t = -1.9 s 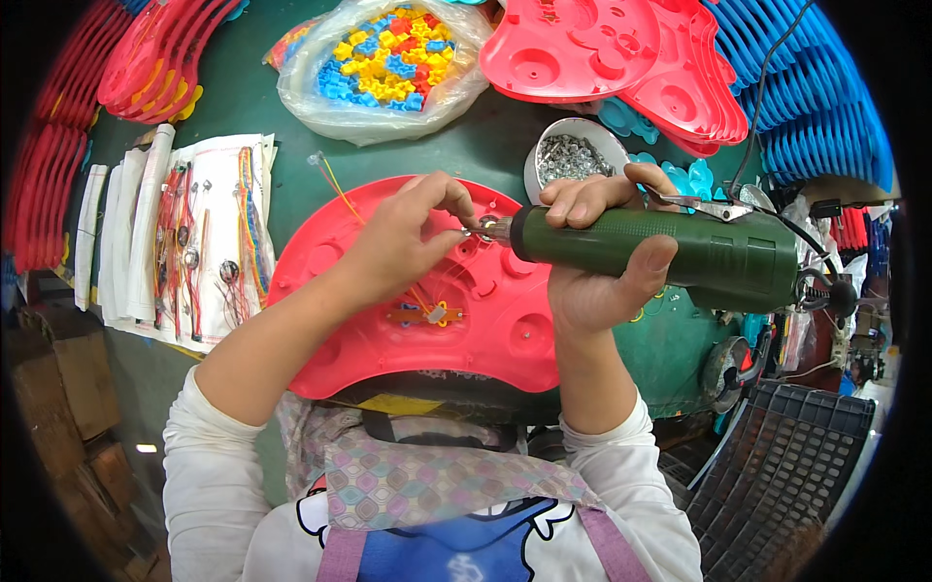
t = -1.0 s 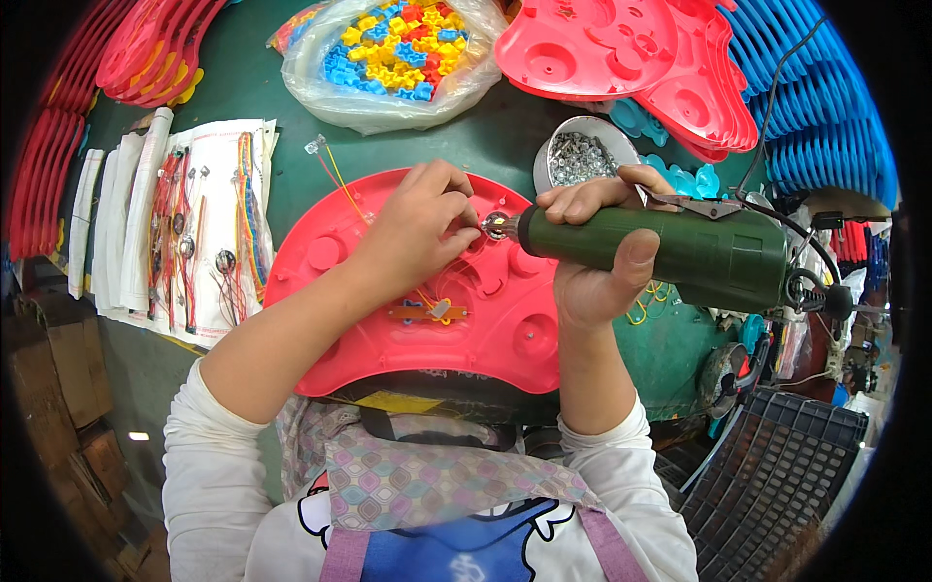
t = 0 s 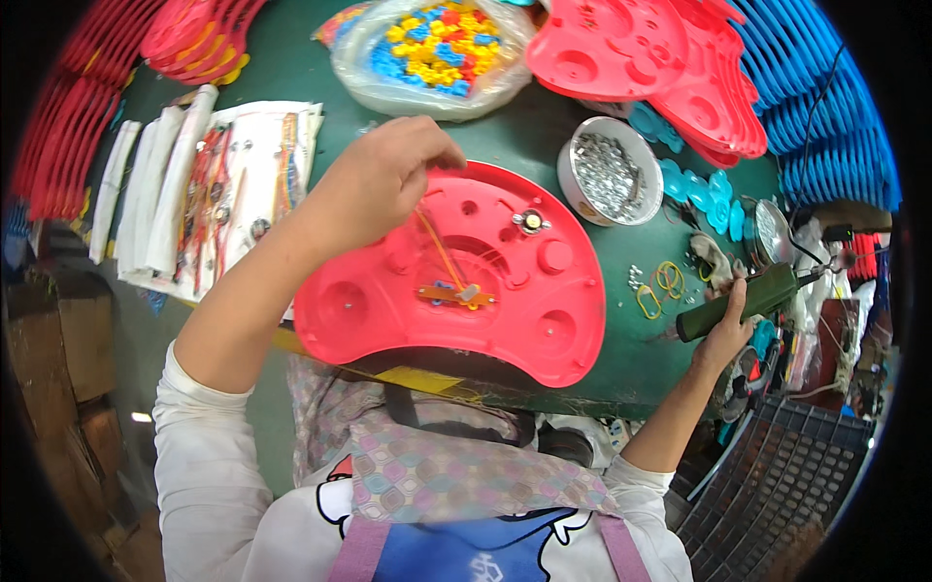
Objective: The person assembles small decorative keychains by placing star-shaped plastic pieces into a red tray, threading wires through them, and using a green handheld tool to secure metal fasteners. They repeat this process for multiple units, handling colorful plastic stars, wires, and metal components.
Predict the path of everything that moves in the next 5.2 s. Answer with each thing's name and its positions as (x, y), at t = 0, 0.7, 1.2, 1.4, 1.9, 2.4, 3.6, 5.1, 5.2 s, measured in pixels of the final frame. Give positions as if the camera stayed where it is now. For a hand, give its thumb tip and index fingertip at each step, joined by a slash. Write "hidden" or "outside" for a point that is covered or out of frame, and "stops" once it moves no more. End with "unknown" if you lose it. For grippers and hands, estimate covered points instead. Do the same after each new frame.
green electric screwdriver: (735, 303) (723, 247) stops
red plastic toy tray: (456, 265) (456, 265) (456, 265) (456, 265) (456, 265) (456, 265) (404, 156) outside outside
orange circuit board with wires: (456, 294) (446, 280) (452, 296) (453, 294) (459, 293) (461, 294) (412, 185) hidden hidden
left hand: (425, 175)/(448, 170) (439, 252)/(418, 271) (423, 221)/(427, 201) (420, 246)/(421, 221) (422, 247)/(411, 218) (441, 234)/(444, 208) (236, 223)/(233, 186) (541, 60)/(544, 36) (539, 62)/(542, 42)
right hand: (739, 282)/(738, 275) (444, 275)/(461, 270) (455, 230)/(444, 216) (447, 248)/(438, 234) (444, 225)/(433, 216) (482, 205)/(480, 206) (550, 234)/(575, 186) (671, 75)/(682, 69) (672, 76)/(685, 68)

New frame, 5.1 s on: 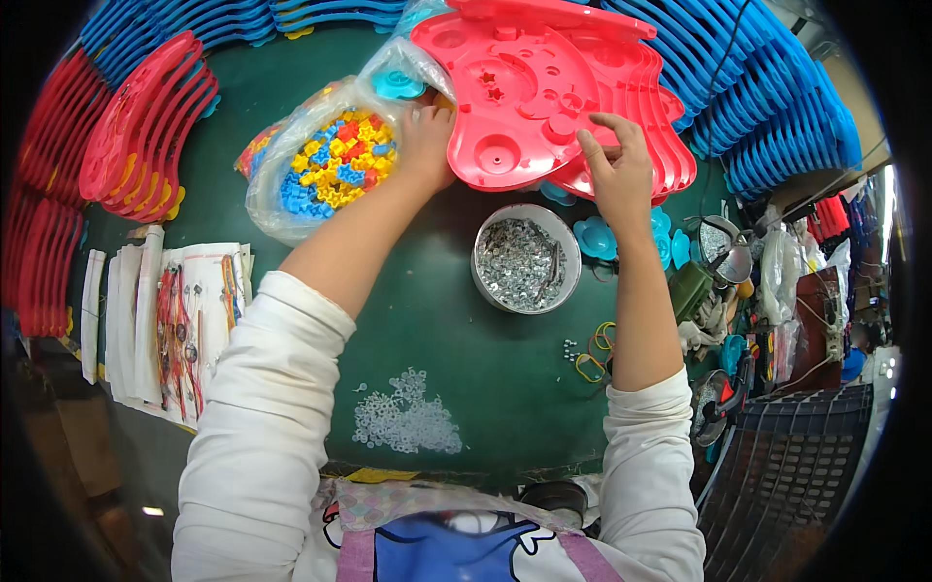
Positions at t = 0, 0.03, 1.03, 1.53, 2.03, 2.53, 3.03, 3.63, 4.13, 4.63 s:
red plastic toy tray: (513, 90) (511, 92) (507, 98) (507, 98) (499, 131) (390, 318) (389, 341) (383, 361) stops
yellow plastic flower: hidden hidden (320, 415) (321, 412) (300, 427) hidden hidden hidden hidden hidden
light blue plastic flower: (396, 84) (396, 84) (398, 89) (479, 381) (474, 389) hidden hidden hidden hidden hidden
left hand: (454, 142)/(452, 116) (452, 145)/(452, 122) (332, 450)/(304, 424) (340, 427)/(331, 417) (298, 417)/(296, 390) (273, 388)/(264, 356) (293, 403)/(270, 369) (337, 427)/(324, 404) (329, 183)/(327, 170) (323, 198)/(316, 180)
right hand: (578, 132)/(590, 119) (579, 133)/(593, 118) (406, 86)/(413, 80) (495, 370)/(490, 354) (602, 204)/(608, 203) (536, 360)/(538, 311) (500, 351)/(511, 322) (512, 370)/(529, 316) (386, 186)/(391, 171) (365, 169)/(371, 153)

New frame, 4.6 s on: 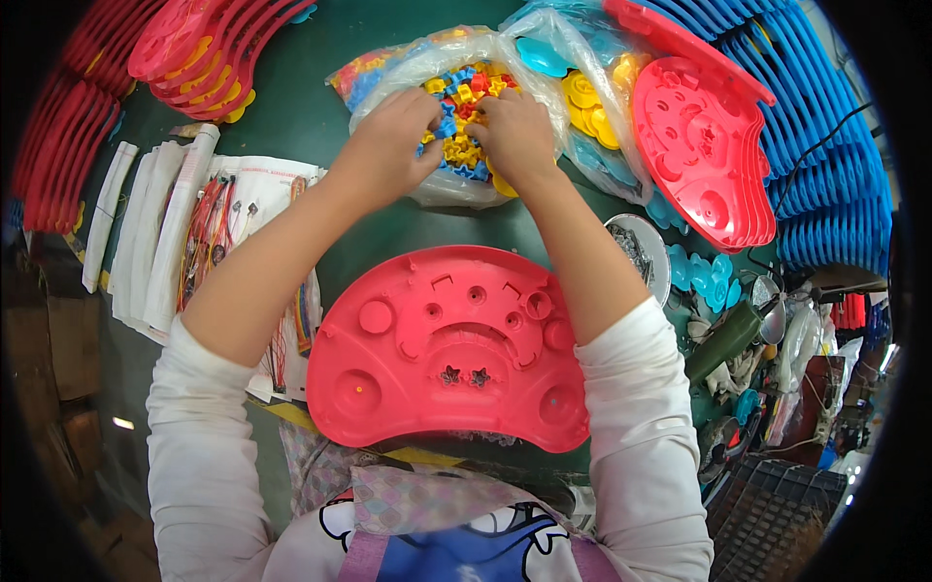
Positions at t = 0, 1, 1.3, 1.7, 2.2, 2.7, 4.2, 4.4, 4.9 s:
green electric screwdriver: (724, 340) (724, 340) (724, 340) (724, 340) (724, 340) (724, 340) (709, 343) (710, 341) (696, 434)
small blue plastic star: hidden (456, 387) (458, 379) (459, 366) (454, 371) stops
left hand: (432, 146)/(432, 124) (455, 397)/(457, 380) (448, 378)/(455, 369) (434, 379)/(450, 370) (488, 443)/(488, 438) (463, 403)/(472, 395) (439, 356)/(439, 348) stops
right hand: (472, 128)/(481, 113) (482, 385)/(482, 370) (503, 398)/(501, 382) (533, 445)/(534, 443) (529, 441)/(539, 440) (490, 368)/(489, 359) (711, 349)/(726, 341) (704, 349)/(699, 331) (746, 437)/(707, 372)

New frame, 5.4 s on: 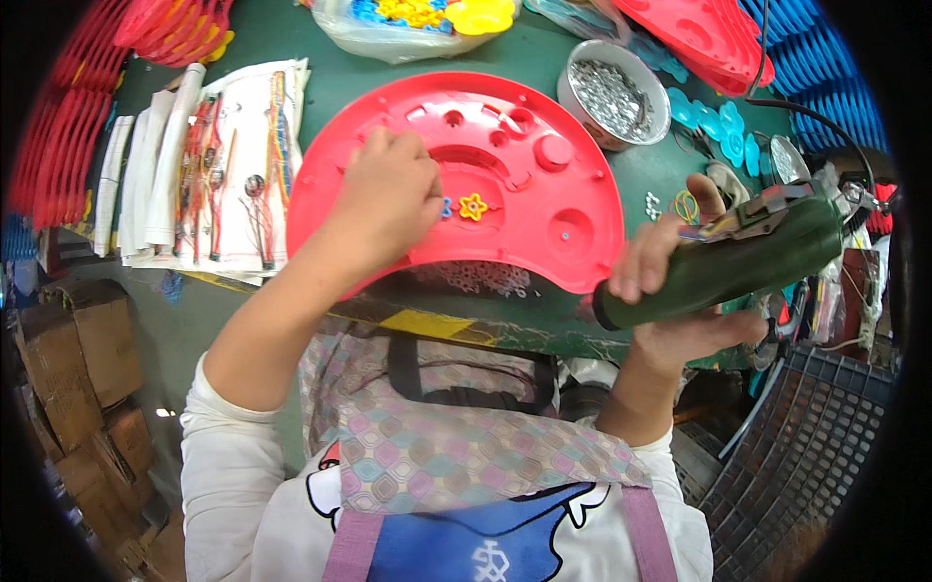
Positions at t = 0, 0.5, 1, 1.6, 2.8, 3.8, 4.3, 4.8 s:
green electric screwdriver: (728, 262) (649, 339) (667, 345) (651, 295) (684, 290) (642, 224) (608, 196) (649, 210)
orange circuit board with wires: hidden hidden hidden hidden (250, 121) (467, 216) (477, 215) (481, 215)
left hand: (429, 202)/(425, 195) (470, 261)/(476, 244) (488, 307)/(489, 293) (301, 166)/(286, 166) (232, 164)/(229, 169) (449, 223)/(449, 206) stops
right hand: (777, 350)/(688, 170) (659, 422)/(619, 267) (708, 435)/(663, 257) (727, 413)/(634, 179) (752, 362)/(665, 191) (687, 329)/(589, 131) (631, 284)/(531, 111) (728, 336)/(613, 93)

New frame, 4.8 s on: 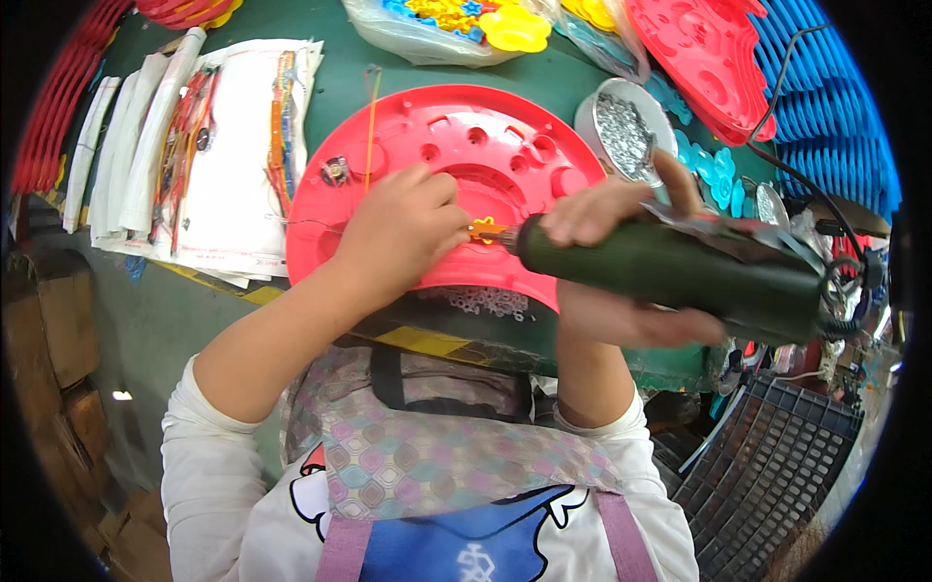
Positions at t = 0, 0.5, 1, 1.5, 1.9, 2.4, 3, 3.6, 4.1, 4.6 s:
green electric screwdriver: (673, 269) (745, 295) (753, 314) (731, 323) (728, 332) (720, 329) (709, 312) (713, 309) (609, 290) (465, 249)
orange circuit board with wires: (476, 230) (438, 224) (438, 224) (438, 224) (438, 224) (438, 224) (438, 224) (438, 224) (438, 224) hidden
left hand: (456, 241)/(456, 226) (534, 280)/(548, 256) (596, 258)/(605, 237) (571, 271)/(566, 263) (552, 277)/(557, 265) (549, 276)/(548, 265) (544, 268)/(544, 258) (522, 257)/(550, 233) (390, 264)/(410, 222) (331, 261)/(329, 250)
right hand: (721, 379)/(662, 159) (764, 323)/(741, 232) (770, 381)/(772, 263) (754, 401)/(758, 265) (741, 416)/(740, 266) (735, 408)/(725, 262) (708, 393)/(675, 249) (740, 408)/(723, 234) (679, 418)/(544, 166) (527, 357)/(382, 159)

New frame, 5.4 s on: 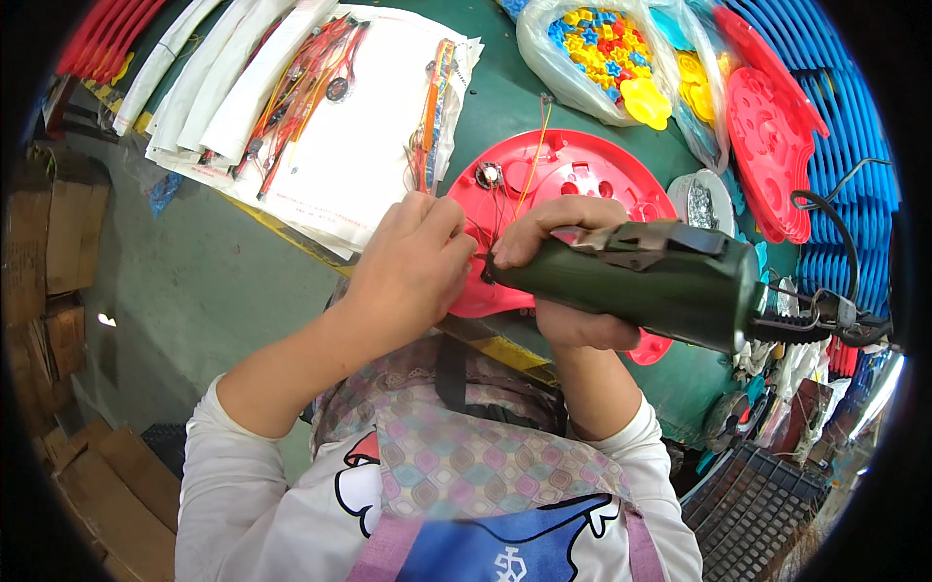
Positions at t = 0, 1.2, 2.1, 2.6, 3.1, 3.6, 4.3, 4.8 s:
green electric screwdriver: (629, 279) (692, 291) (710, 289) (738, 331) (739, 365) (734, 388) (734, 407) (740, 369)
orange circuit board with wires: hidden (529, 238) (574, 275) (582, 277) (552, 269) (569, 271) (576, 274) (581, 276)
left hand: (448, 268)/(464, 251) (512, 221)/(522, 212) (498, 239)/(498, 227) (643, 227)/(651, 204) (634, 217)/(647, 211) (638, 230)/(654, 222) (596, 340)/(614, 332) (596, 296)/(606, 279)
right hand: (624, 376)/(519, 198) (743, 349)/(679, 216) (752, 334)/(703, 229) (761, 388)/(753, 278) (753, 416)/(755, 323) (751, 441)/(751, 348) (737, 474)/(754, 368) (739, 437)/(750, 311)

